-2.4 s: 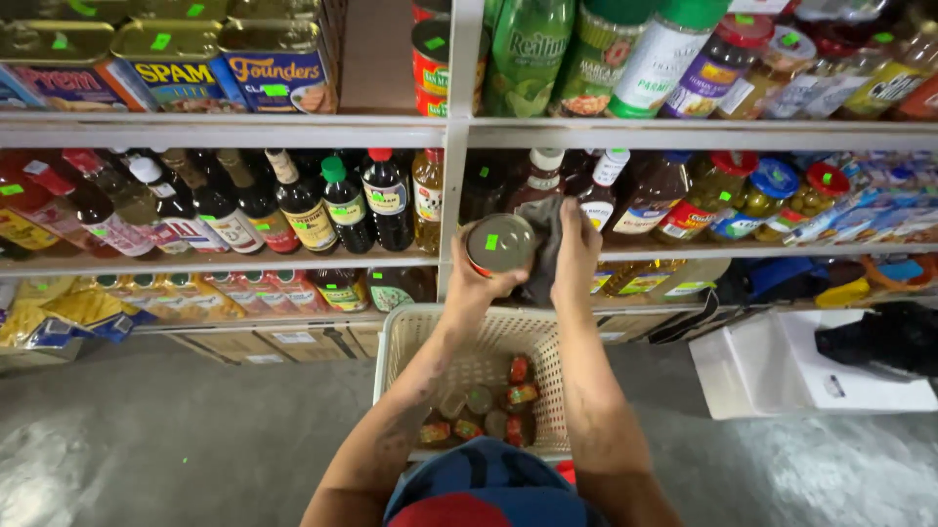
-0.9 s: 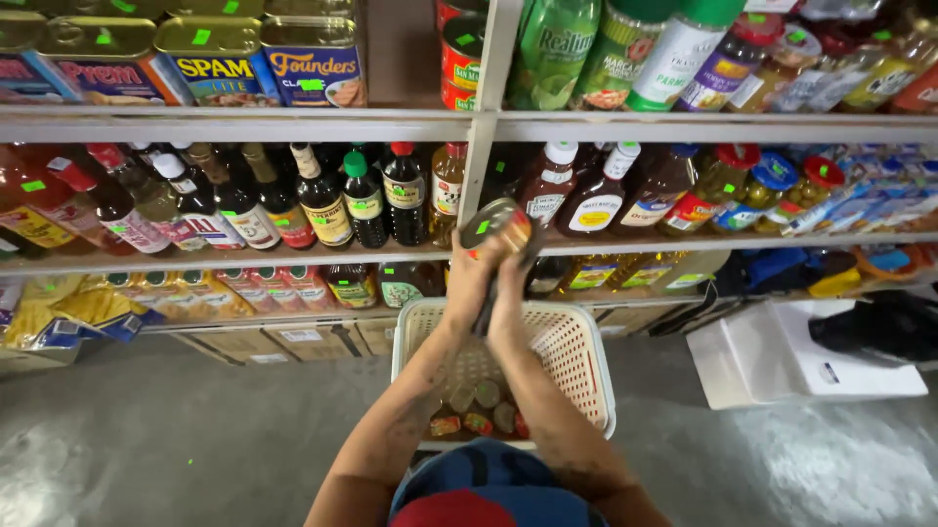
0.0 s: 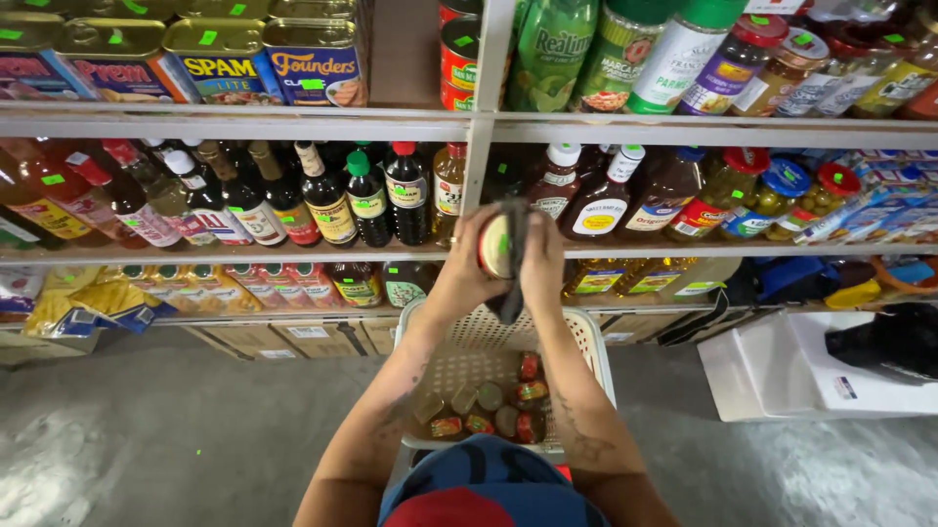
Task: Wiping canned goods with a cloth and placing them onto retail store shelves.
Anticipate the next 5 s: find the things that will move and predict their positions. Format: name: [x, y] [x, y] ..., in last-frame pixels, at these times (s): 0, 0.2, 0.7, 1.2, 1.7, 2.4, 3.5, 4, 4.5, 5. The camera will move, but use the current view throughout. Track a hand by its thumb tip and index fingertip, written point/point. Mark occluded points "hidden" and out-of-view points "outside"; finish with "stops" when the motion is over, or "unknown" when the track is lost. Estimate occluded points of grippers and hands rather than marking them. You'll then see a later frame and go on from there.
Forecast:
dark gray cloth: [514, 263] [538, 261] [530, 221] [514, 234] [500, 244] [501, 181] outside [518, 12] outside [501, 305]
red-labeled pull-tab can: [497, 246] [508, 251] [511, 228] [497, 216] [500, 223] [446, 146] outside outside outside hidden
left hand: [516, 283]/[499, 205] [531, 303]/[503, 216] [492, 211]/[515, 211] [480, 207]/[496, 207] [481, 212]/[523, 213] [470, 174]/[408, 115] outside outside outside [473, 247]/[477, 251]
right hand: [528, 215]/[524, 211] [559, 213]/[548, 218] [532, 217]/[530, 188] [558, 204]/[546, 199] [486, 237]/[494, 227] [470, 182]/[478, 133] outside outside outside [483, 284]/[505, 276]

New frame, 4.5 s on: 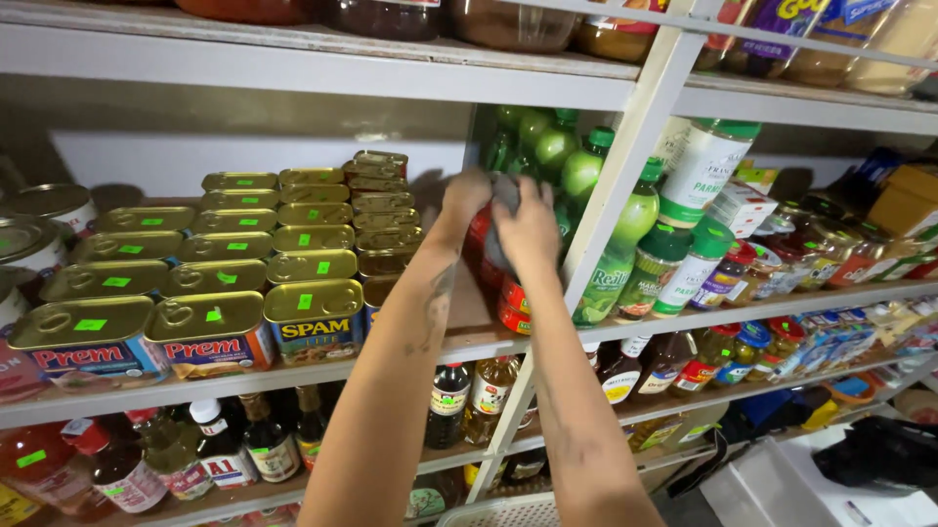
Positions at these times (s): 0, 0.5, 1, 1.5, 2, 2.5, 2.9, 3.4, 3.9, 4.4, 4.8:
dark gray cloth: [501, 220] [534, 509] outside outside outside [596, 487] [622, 441] [654, 414] [645, 445] [654, 500] [623, 420]
red-labeled pull-tab can: outside outside outside outside outside [557, 513] [569, 475] [586, 421] [595, 450] [588, 436] [570, 424]
left hand: [495, 183]/[483, 184] [527, 470]/[522, 467] outside outside outside/[554, 522] outside/[564, 473] [610, 436]/[599, 431] [618, 430]/[593, 423] [649, 473]/[622, 416] [630, 460]/[609, 420] [606, 425]/[558, 415]
right hand: [496, 209]/[518, 186] [513, 490]/[526, 470] outside outside outside [585, 469]/[592, 449] [664, 421]/[654, 415] [649, 426]/[653, 405] [628, 434]/[642, 431] [625, 460]/[630, 450] [626, 442]/[635, 430]

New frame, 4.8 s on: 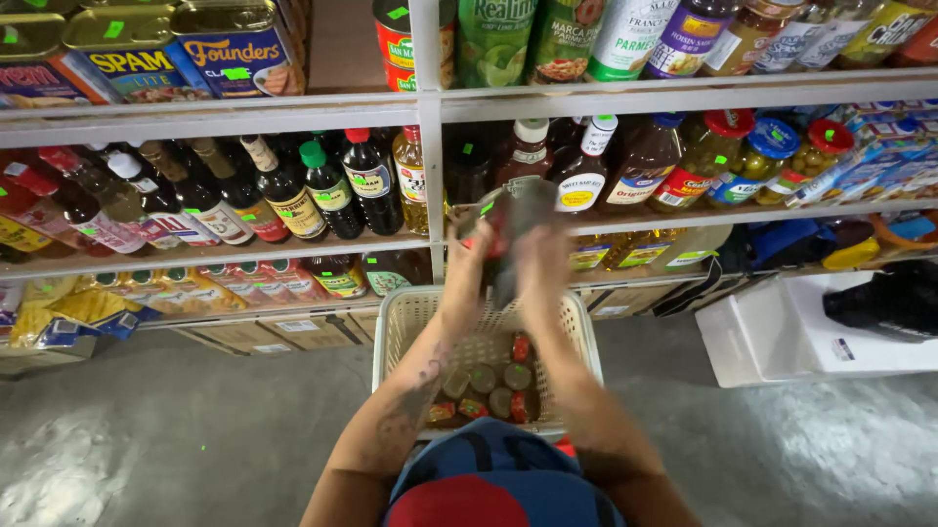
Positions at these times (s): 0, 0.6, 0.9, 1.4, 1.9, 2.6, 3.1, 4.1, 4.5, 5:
dark gray cloth: [520, 227] [520, 266] [518, 250] [515, 270] [493, 286] [512, 270] [502, 253] [495, 232] [483, 226] [489, 240]
red-labeled pull-tab can: [481, 231] [496, 231] [480, 232] [497, 230] [476, 245] [454, 227] [469, 248] [461, 250] stops
left hand: [483, 224]/[460, 218] [509, 258]/[476, 205] [517, 256]/[462, 212] [517, 273]/[463, 198] [502, 280]/[450, 201] [487, 259]/[415, 185] [480, 276]/[454, 200] [472, 225]/[478, 225] [468, 223]/[461, 224] [494, 285]/[448, 212]
right hand: [518, 248]/[531, 238] [553, 202]/[531, 195] [515, 230]/[530, 216] [548, 217]/[522, 216] [502, 236]/[493, 219] [533, 223]/[521, 213] [490, 230]/[502, 225] [498, 228]/[500, 210] [483, 219]/[483, 205] [499, 232]/[499, 215]

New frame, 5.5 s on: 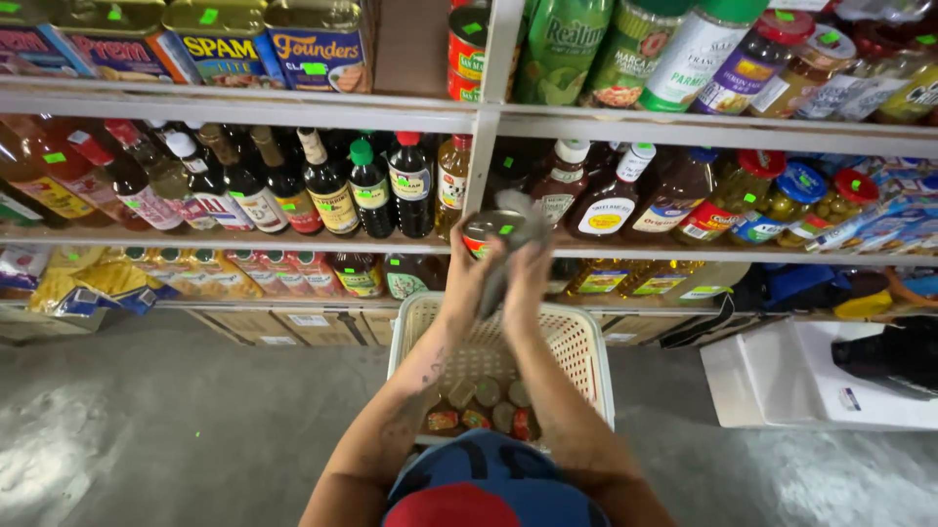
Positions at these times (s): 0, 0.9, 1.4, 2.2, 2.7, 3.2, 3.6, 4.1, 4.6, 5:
dark gray cloth: [513, 242] [521, 228] [523, 251] [476, 253] [450, 231] [478, 193] [468, 183] [481, 174] [467, 222] [483, 183]
red-labeled pull-tab can: [491, 234] [457, 233] [455, 229] [477, 224] [450, 196] [444, 202] [445, 193] [457, 196] [438, 183] [450, 186]
left hand: [501, 243]/[480, 216] [445, 229]/[449, 220] [491, 266]/[433, 202] [484, 246]/[464, 195] [470, 219]/[427, 166] [414, 187]/[438, 185] [403, 168]/[460, 183] [425, 190]/[439, 179] [454, 215]/[415, 147] [466, 216]/[427, 153]
right hand: [496, 221]/[536, 206] [531, 213]/[560, 207] [516, 235]/[549, 229] [475, 252]/[486, 249] [450, 231]/[461, 230] [455, 193]/[466, 188] [455, 176]/[470, 153] [475, 140]/[465, 142] [497, 167]/[469, 174] [488, 155]/[475, 151]

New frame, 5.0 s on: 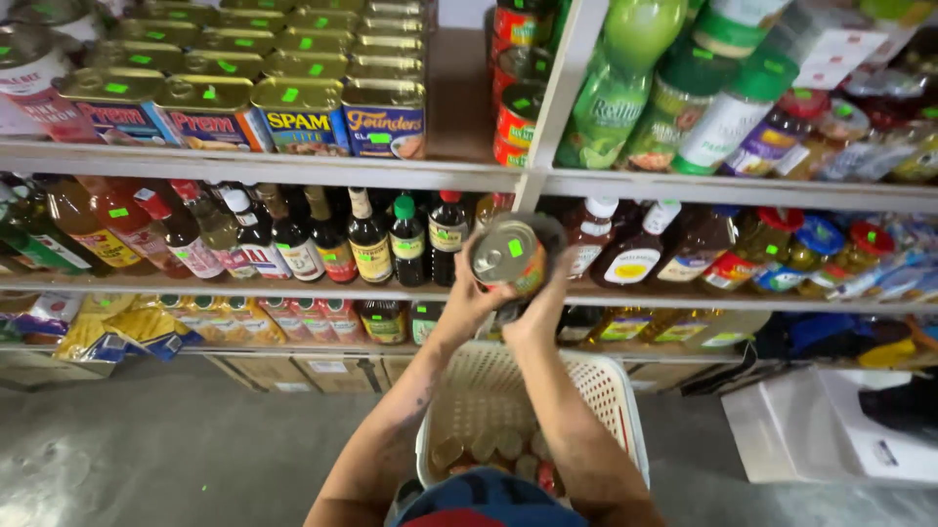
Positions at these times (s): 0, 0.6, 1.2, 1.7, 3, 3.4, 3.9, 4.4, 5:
dark gray cloth: [542, 256] [548, 181] [492, 163] [549, 200] [557, 413] [502, 474] [519, 479] [582, 413] [593, 340]
red-labeled pull-tab can: [507, 256] [502, 143] [519, 42] [531, 43] hidden hidden hidden hidden hidden
red-labeled pull-tab can: [461, 471] [461, 471] [461, 471] [461, 471] [461, 471] [461, 471] [499, 442] [554, 402] [577, 328]
left hand: [524, 286]/[483, 224] [508, 158]/[473, 108] [518, 39]/[497, 20] [528, 38]/[505, 28] [516, 393]/[516, 380] [492, 440]/[475, 452] [501, 459]/[490, 464] [547, 365]/[556, 395] [553, 296]/[580, 312]
right hand: [549, 232]/[534, 226] [516, 182]/[564, 147] [478, 144]/[504, 91] [541, 173]/[539, 139] [544, 395]/[551, 379] [505, 454]/[505, 449] [498, 458]/[504, 461] [558, 413]/[545, 382] [599, 302]/[593, 284]

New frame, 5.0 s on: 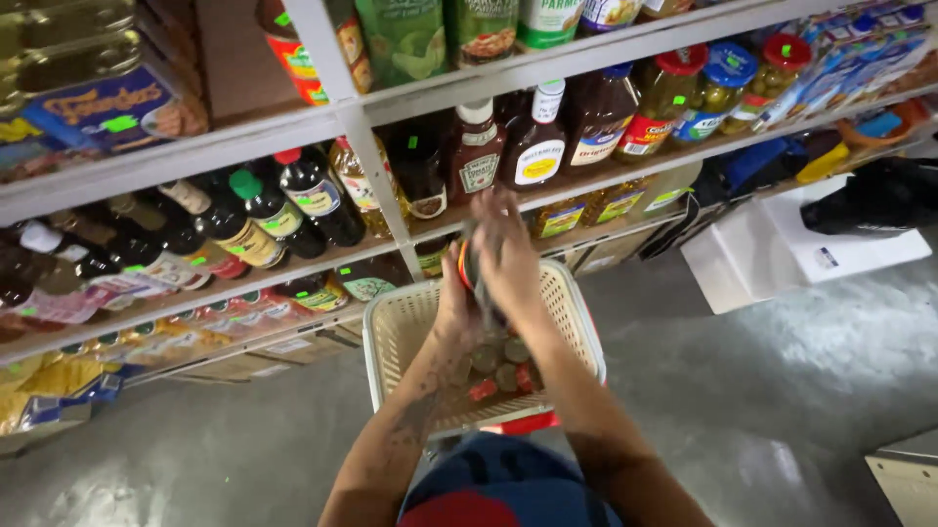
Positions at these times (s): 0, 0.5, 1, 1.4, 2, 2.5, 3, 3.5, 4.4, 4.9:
dark gray cloth: [484, 271] [520, 236] [494, 225] [496, 257] [490, 216] [479, 237] [487, 240] [495, 268] [498, 280] [458, 263]
red-labeled pull-tab can: [466, 263] [479, 239] [449, 228] [458, 228] [450, 238] [426, 234] [455, 232] [474, 230] [457, 250] [438, 233]
left hand: [444, 234]/[482, 238] [493, 272]/[465, 205] [480, 234]/[443, 205] [471, 240]/[442, 201] [489, 275]/[435, 203] [451, 226]/[419, 202] [481, 236]/[436, 198] [483, 261]/[436, 194] [483, 281]/[410, 190] [413, 217]/[409, 200]
right hand: [476, 232]/[473, 212] [512, 195]/[509, 198] [466, 248]/[476, 211] [502, 212]/[507, 191] [475, 220]/[485, 207] [456, 258]/[460, 216] [493, 229]/[497, 197] [531, 203]/[498, 196] [512, 200]/[478, 214] [450, 232]/[449, 206]

